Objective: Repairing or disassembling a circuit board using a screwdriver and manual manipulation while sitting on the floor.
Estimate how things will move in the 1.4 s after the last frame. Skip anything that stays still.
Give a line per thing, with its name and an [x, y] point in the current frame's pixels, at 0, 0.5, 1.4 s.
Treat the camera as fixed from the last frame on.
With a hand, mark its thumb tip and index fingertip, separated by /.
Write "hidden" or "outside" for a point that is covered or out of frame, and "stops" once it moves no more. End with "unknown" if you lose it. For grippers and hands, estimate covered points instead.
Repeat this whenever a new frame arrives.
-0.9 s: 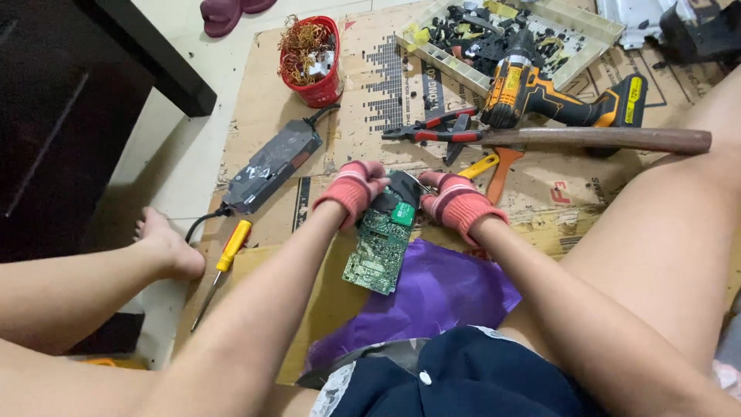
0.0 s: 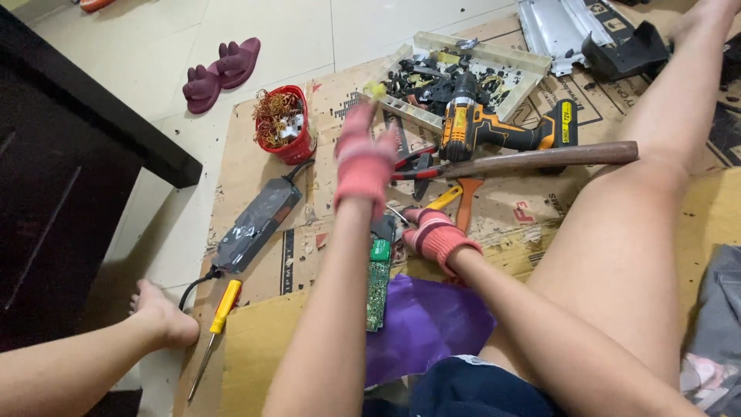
green circuit board: [377, 273] [365, 264] [369, 251]
small metal-shaft screwdriver: [405, 222] [412, 207] [402, 260]
left hand: [398, 135]/[376, 108] [395, 258]/[348, 252] [386, 261]/[359, 237]
right hand: [404, 232]/[402, 216] [409, 227]/[413, 210] [407, 268]/[407, 261]

